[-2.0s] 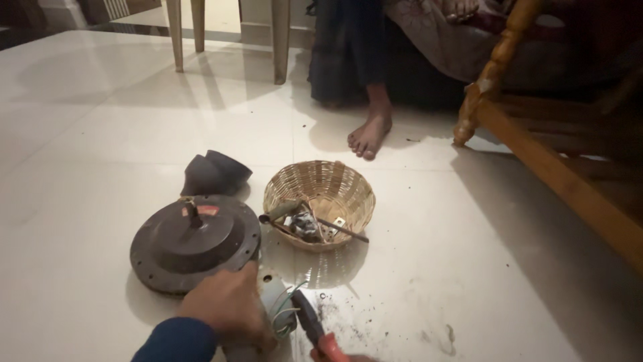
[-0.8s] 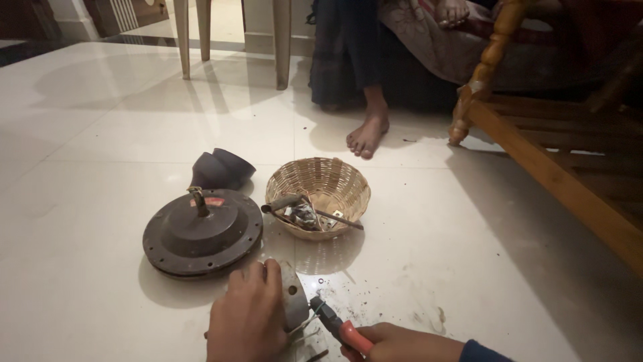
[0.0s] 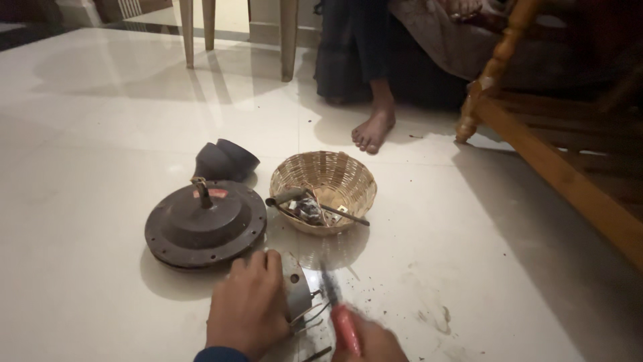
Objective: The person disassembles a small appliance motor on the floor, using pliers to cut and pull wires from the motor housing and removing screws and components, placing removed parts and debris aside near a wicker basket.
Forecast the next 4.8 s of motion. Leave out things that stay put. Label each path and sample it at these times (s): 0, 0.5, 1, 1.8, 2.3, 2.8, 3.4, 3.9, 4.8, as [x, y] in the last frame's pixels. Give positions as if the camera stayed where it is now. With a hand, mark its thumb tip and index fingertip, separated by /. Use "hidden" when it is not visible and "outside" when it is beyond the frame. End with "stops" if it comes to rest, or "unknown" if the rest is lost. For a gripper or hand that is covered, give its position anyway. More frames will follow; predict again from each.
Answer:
red-handled pliers: [343, 320] [356, 306] [345, 304] [347, 294] [345, 307] [349, 331] [340, 315] [365, 322] [339, 324]
left hand: [277, 300]/[274, 267] [278, 308]/[273, 267] [278, 296]/[270, 259] [285, 302]/[272, 253] [283, 287]/[271, 252] [282, 297]/[271, 256] [282, 294]/[272, 259] [280, 299]/[275, 264] [282, 293]/[274, 264]
right hand: [336, 327]/[332, 327] [360, 319]/[354, 313] [347, 339]/[343, 297] [341, 328]/[332, 301] [340, 347]/[339, 314] [366, 356]/[353, 340] [340, 353]/[341, 335] [363, 355]/[360, 349] [349, 331]/[326, 332]

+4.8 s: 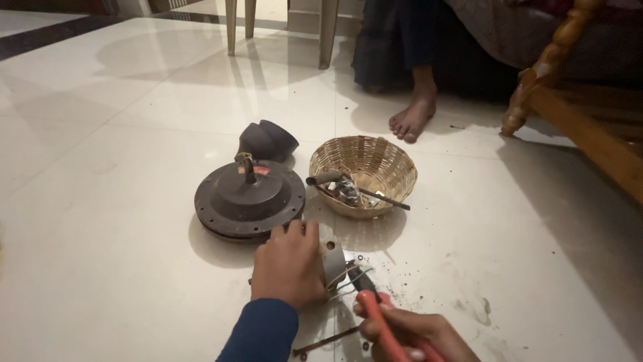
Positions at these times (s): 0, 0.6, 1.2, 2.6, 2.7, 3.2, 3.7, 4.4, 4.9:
red-handled pliers: [370, 301] [383, 299] [367, 296] [379, 259] [382, 279] [379, 279] [387, 295] [424, 262] [388, 293]
left hand: [316, 266]/[310, 239] [319, 267]/[311, 237] [320, 270]/[310, 234] [306, 282]/[317, 231] [307, 283]/[316, 233] [309, 279]/[320, 235] [326, 300]/[320, 233] [337, 293]/[332, 220] [322, 281]/[332, 217]
right hand: [380, 307]/[357, 307] [387, 292]/[369, 286] [386, 297]/[365, 300] [382, 252]/[381, 288] [388, 260]/[378, 285] [380, 271]/[389, 310] [393, 312]/[389, 333] [419, 316]/[402, 294] [396, 336]/[392, 332]

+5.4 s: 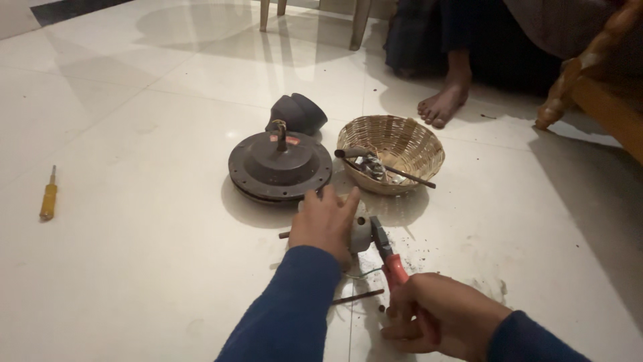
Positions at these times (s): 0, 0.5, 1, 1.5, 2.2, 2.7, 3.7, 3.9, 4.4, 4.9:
red-handled pliers: [394, 267] [391, 276] [395, 267] [395, 263] [395, 263] [389, 275] [398, 277] [398, 281] [397, 271] [395, 261]
small grey motor with wires: [347, 227] [347, 227] [346, 226] [345, 227] [346, 227] [344, 230] [344, 228] [344, 225] [340, 216] [343, 216]
left hand: [341, 246]/[353, 190] [338, 249]/[353, 190] [341, 247]/[353, 191] [339, 245]/[352, 192] [340, 238]/[352, 192] [338, 244]/[348, 190] [348, 239]/[337, 203] [340, 237]/[338, 205] [344, 230]/[331, 199] [344, 236]/[333, 199]
right hand: [398, 311]/[398, 306] [395, 316]/[390, 302] [396, 278]/[407, 299] [401, 272]/[401, 292] [405, 301]/[401, 299] [385, 243]/[399, 282] [398, 304]/[390, 296] [397, 297]/[389, 301] unknown

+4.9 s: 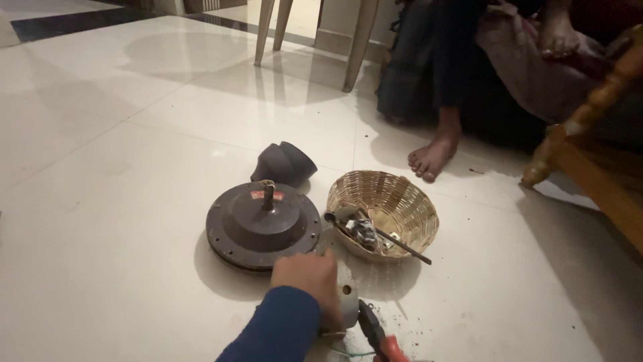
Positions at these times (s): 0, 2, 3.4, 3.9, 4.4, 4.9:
red-handled pliers: [387, 346] outside [393, 349] [403, 351] [417, 353] outside
small grey motor with wires: [332, 296] [359, 313] [348, 291] [353, 284] [354, 307] [358, 323]
left hand: [332, 321]/[322, 272] [358, 335]/[357, 285] [351, 295]/[340, 268] [348, 290]/[339, 268] [355, 327]/[347, 281] [357, 339]/[355, 285]
right hand: [364, 349]/[359, 347] outside [363, 356]/[362, 359] unknown

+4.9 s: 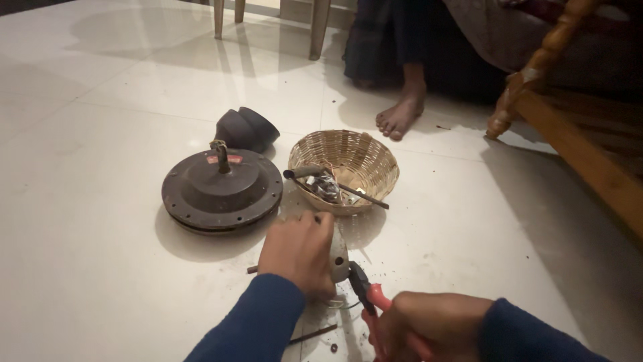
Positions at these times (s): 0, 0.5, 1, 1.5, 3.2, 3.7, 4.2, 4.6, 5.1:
red-handled pliers: [373, 301] [380, 310] [382, 315] [377, 313] [378, 309] [379, 301] [383, 292] [385, 284] [384, 268]
small grey motor with wires: [321, 262] [323, 267] [324, 268] [325, 268] [322, 264] [318, 258] [318, 247] [319, 238] [314, 224]
left hand: [322, 277]/[317, 229] [319, 283]/[320, 231] [318, 279]/[320, 231] [319, 284]/[321, 232] [316, 277]/[323, 228] [316, 278]/[317, 232] [323, 255]/[316, 221] [324, 242]/[306, 221] [344, 222]/[321, 193]
right hand: [389, 343]/[380, 334] [401, 340]/[397, 342] [405, 359]/[399, 353] [403, 347]/[408, 356] [383, 336]/[382, 334] [385, 329]/[384, 325] unknown

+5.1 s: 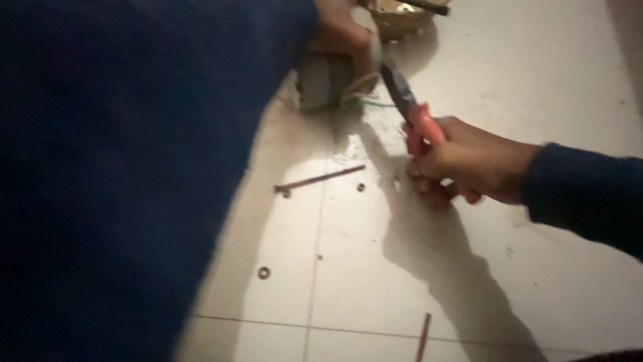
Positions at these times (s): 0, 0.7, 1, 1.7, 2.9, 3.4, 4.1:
red-handled pliers: [419, 124] [418, 147] [426, 195] [449, 201] [399, 192] [411, 172] [411, 166]
small grey motor with wires: [333, 72] [331, 82] [340, 95] [337, 129] [338, 130] [339, 123] [338, 119]
left hand: [372, 68]/[343, 28] [357, 103]/[339, 49] [361, 121]/[342, 56] [353, 144]/[341, 76] [354, 180]/[330, 102] [356, 161]/[320, 102] [360, 152]/[322, 103]
right hand: [412, 170]/[422, 158] [418, 199]/[410, 190] [447, 229]/[425, 213] [434, 252]/[423, 234] [396, 222]/[406, 228] [423, 184]/[416, 194] [386, 175]/[406, 193]

